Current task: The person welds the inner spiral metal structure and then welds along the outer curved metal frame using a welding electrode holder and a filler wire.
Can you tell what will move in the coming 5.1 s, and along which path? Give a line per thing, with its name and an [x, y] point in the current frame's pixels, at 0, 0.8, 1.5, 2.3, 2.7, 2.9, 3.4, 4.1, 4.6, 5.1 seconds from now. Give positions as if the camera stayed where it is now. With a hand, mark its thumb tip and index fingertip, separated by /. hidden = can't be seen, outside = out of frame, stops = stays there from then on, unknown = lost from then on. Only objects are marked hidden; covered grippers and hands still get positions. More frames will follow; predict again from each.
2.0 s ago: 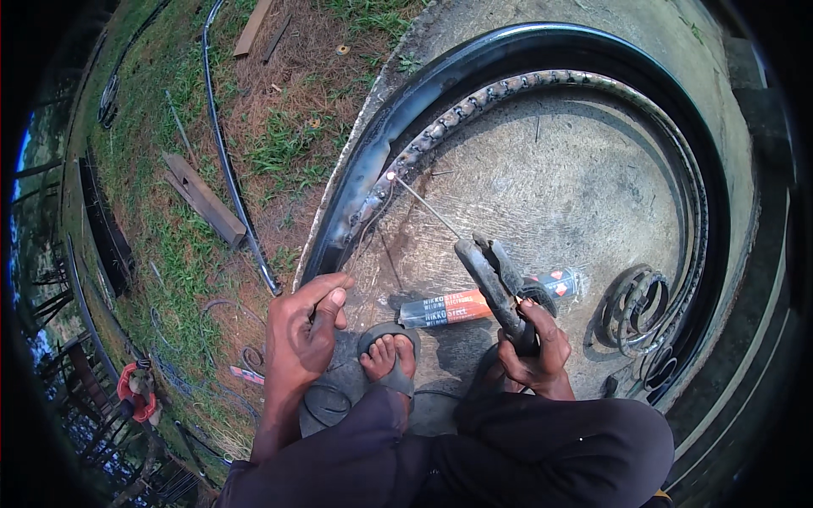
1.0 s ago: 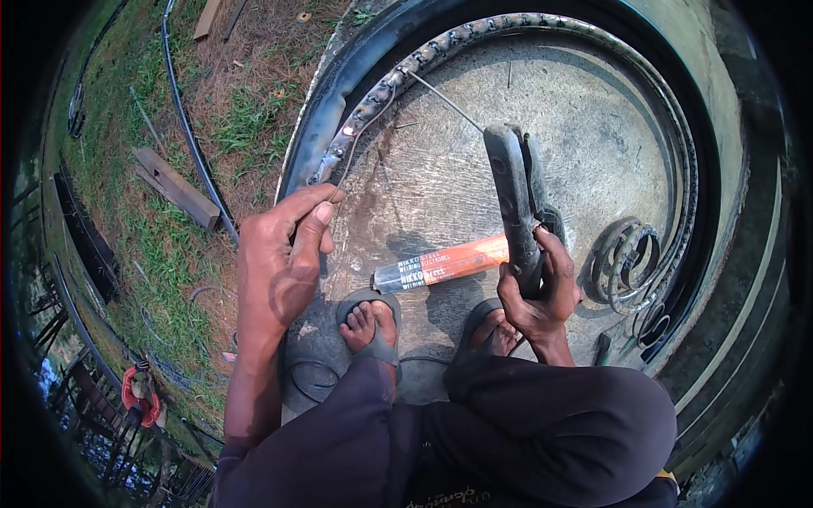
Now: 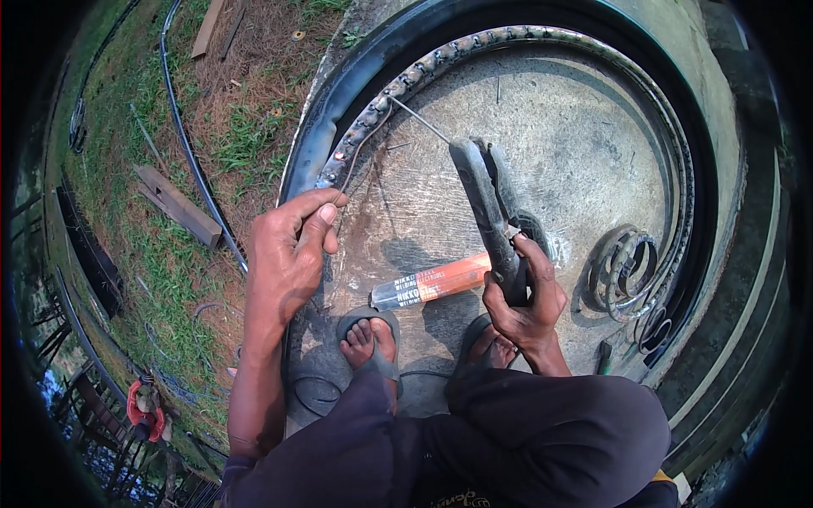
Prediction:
welding electrode holder with electrode: [490, 216] [548, 170] [532, 165] [635, 247] [655, 305] [684, 315] [668, 319] [691, 354] [691, 245] [682, 238]
thin bent filler wire: [373, 143] [413, 104] [407, 93] [522, 234] [647, 261] [718, 286] [692, 225] [698, 208] [667, 152] [663, 154]
right hand: [492, 277]/[520, 235] [536, 232]/[573, 194] [525, 231]/[559, 189] [599, 296]/[635, 262] [631, 326]/[660, 304] [658, 335]/[687, 315] [638, 349]/[670, 336] [660, 374]/[689, 369] [675, 284]/[703, 266] [666, 280]/[695, 259]

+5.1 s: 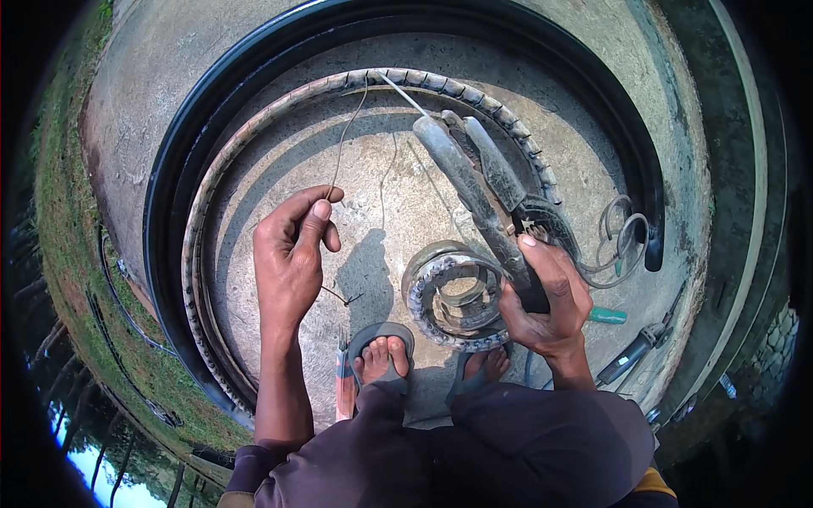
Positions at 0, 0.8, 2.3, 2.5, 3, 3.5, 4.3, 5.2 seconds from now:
welding electrode holder with electrode: [485, 203] [468, 201] [534, 203] [539, 207] [511, 214] [463, 207] [451, 209] [506, 209]
thin bent filler wire: [338, 157] [338, 157] [325, 190] [325, 190] [325, 190] [325, 190] [325, 190] [335, 203]
left hand: [327, 202]/[338, 198] [323, 204]/[335, 200] [263, 289]/[249, 270] [265, 275]/[260, 266] [324, 259]/[308, 250] [316, 257]/[302, 256] [310, 244]/[292, 213] [310, 222]/[309, 209]
right hand: [512, 281]/[521, 236] [502, 275]/[505, 225] [523, 290]/[560, 240] [527, 293]/[562, 244] [516, 296]/[545, 252] [500, 277]/[501, 238] [491, 275]/[487, 237] [516, 283]/[537, 244]

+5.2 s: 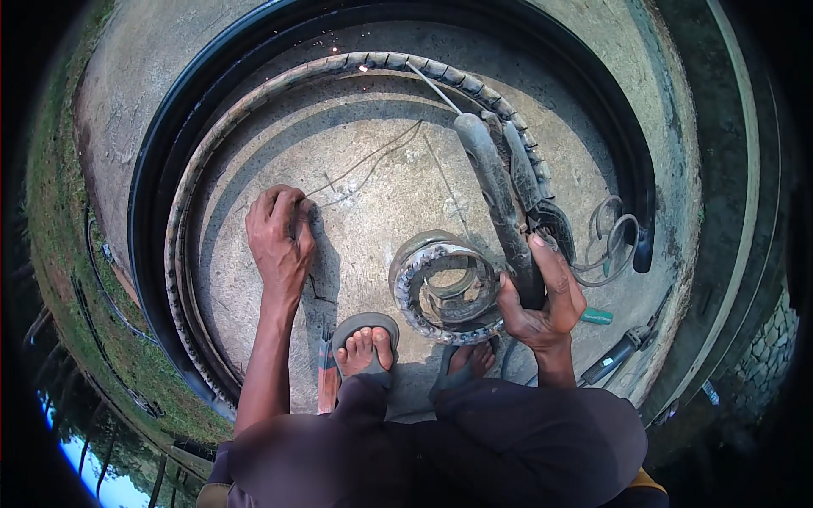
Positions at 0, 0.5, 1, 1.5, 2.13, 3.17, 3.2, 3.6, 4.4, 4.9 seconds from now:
welding electrode holder with electrode: [502, 201] [489, 200] [457, 195] [447, 191] [438, 189] [504, 171] [509, 173] [510, 185] [509, 189] [523, 203]
thin bent filler wire: [328, 185] [307, 174] [304, 175] [303, 172] [302, 160] [297, 164] [299, 168] [328, 164] [363, 153] [371, 154]
left hand: [300, 206]/[299, 193] [276, 221]/[278, 210] [267, 227]/[274, 216] [270, 224]/[275, 211] [267, 223]/[270, 210] [258, 228]/[259, 211] [260, 229]/[261, 213] [283, 218]/[283, 204] [310, 208]/[312, 194] [313, 208]/[315, 193]
right hand: [508, 276]/[533, 236] [504, 275]/[523, 233] [487, 271]/[497, 225] [480, 265]/[486, 218] [473, 264]/[479, 214] [507, 254]/[535, 207] [508, 256]/[537, 209] [510, 264]/[540, 219] [512, 266]/[540, 221] [522, 276]/[550, 235]

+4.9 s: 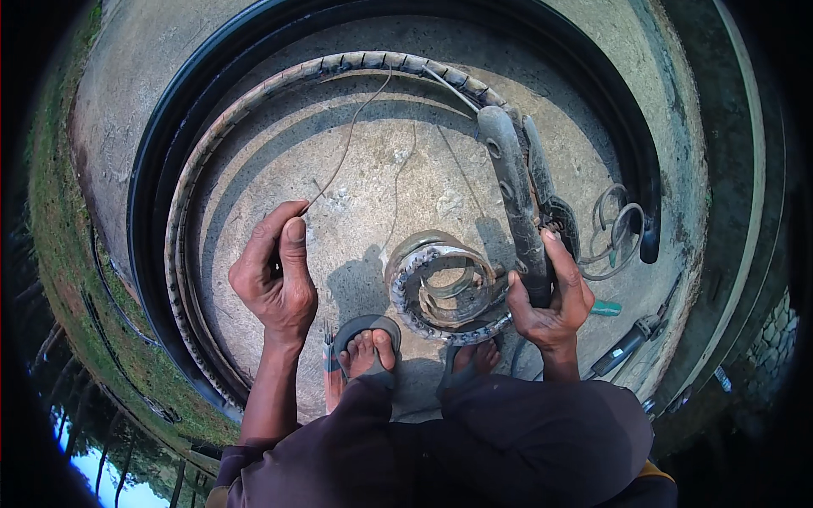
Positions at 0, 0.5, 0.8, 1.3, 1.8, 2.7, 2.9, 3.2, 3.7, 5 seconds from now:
welding electrode holder with electrode: [517, 198] [536, 211] [533, 207] [524, 215] [532, 208] [521, 213] [523, 212] [529, 209] [510, 198] [511, 197]
thin bent filler wire: [339, 165] [384, 166] [382, 164] [379, 164] [381, 161] [382, 160] [380, 162] [375, 159] [365, 152] [368, 154]
left hand: [297, 218]/[299, 203] [335, 210]/[336, 196] [334, 204]/[335, 190] [330, 206]/[333, 195] [332, 204]/[331, 192] [331, 203]/[332, 190] [330, 203]/[331, 192] [323, 205]/[326, 193] [316, 197]/[318, 185] [321, 202]/[323, 191]
right hand: [520, 274]/[546, 232] [532, 283]/[561, 243] [531, 282]/[559, 240] [524, 285]/[550, 244] [526, 280]/[558, 239] [521, 281]/[548, 239] [523, 281]/[552, 240] [525, 279]/[555, 239] [513, 272]/[540, 228] [512, 271]/[541, 227]

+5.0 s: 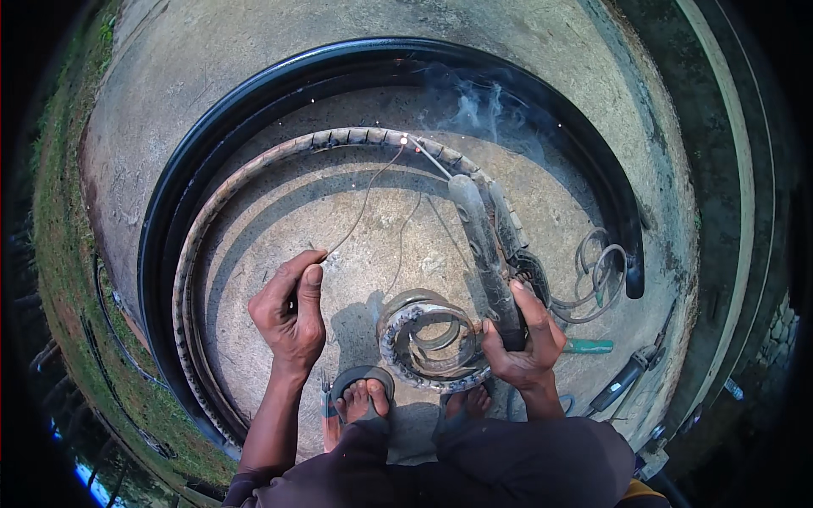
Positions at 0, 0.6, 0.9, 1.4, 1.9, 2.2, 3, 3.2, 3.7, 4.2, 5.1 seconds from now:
welding electrode holder with electrode: [486, 255] [480, 256] [484, 251] [469, 249] [467, 247] [464, 245] [444, 256] [506, 253] [534, 255] [556, 258] [472, 243]
thin bent filler wire: [356, 222] [353, 224] [341, 219] [341, 217] [343, 213] [343, 214] [344, 216] [317, 218] [311, 220] [258, 220] [339, 210]
left hand: [315, 266]/[317, 256] [313, 267]/[314, 254] [299, 267]/[302, 255] [303, 263]/[305, 252] [304, 261]/[306, 251] [303, 260]/[304, 249] [306, 263]/[305, 251] [278, 261]/[292, 255] [258, 261]/[278, 257] [219, 264]/[240, 255] [301, 254]/[304, 243]
right hand: [492, 322]/[514, 282] [490, 321]/[508, 280] [490, 320]/[512, 279] [479, 318]/[496, 274] [480, 314]/[494, 269] [478, 314]/[491, 268] [493, 307]/[475, 286] [489, 321]/[514, 264] [515, 332]/[537, 261] [534, 331]/[553, 259] [485, 316]/[501, 267]

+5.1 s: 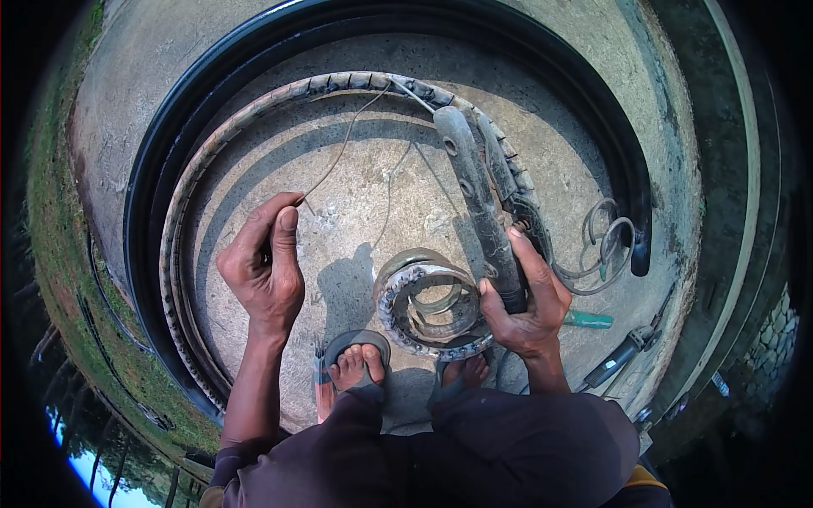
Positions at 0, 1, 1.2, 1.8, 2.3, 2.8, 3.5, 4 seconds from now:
welding electrode holder with electrode: [480, 201] [478, 206] [496, 205] [464, 199] [459, 193] [457, 200] [466, 201] [443, 195]
thin bent filler wire: [335, 161] [334, 168] [326, 169] [322, 164] [324, 161] [328, 165] [313, 173] [309, 168]
left hand: [292, 210]/[295, 198] [292, 212]/[294, 202] [284, 218]/[287, 207] [286, 214]/[285, 200] [287, 213]/[286, 199] [292, 217]/[290, 204] [280, 228]/[277, 213] [280, 222]/[278, 207]
right hand: [490, 281]/[512, 229] [487, 285]/[507, 232] [493, 285]/[520, 235] [481, 277]/[496, 225] [478, 275]/[491, 219] [475, 280]/[488, 224] [478, 279]/[494, 225] [465, 276]/[477, 221]

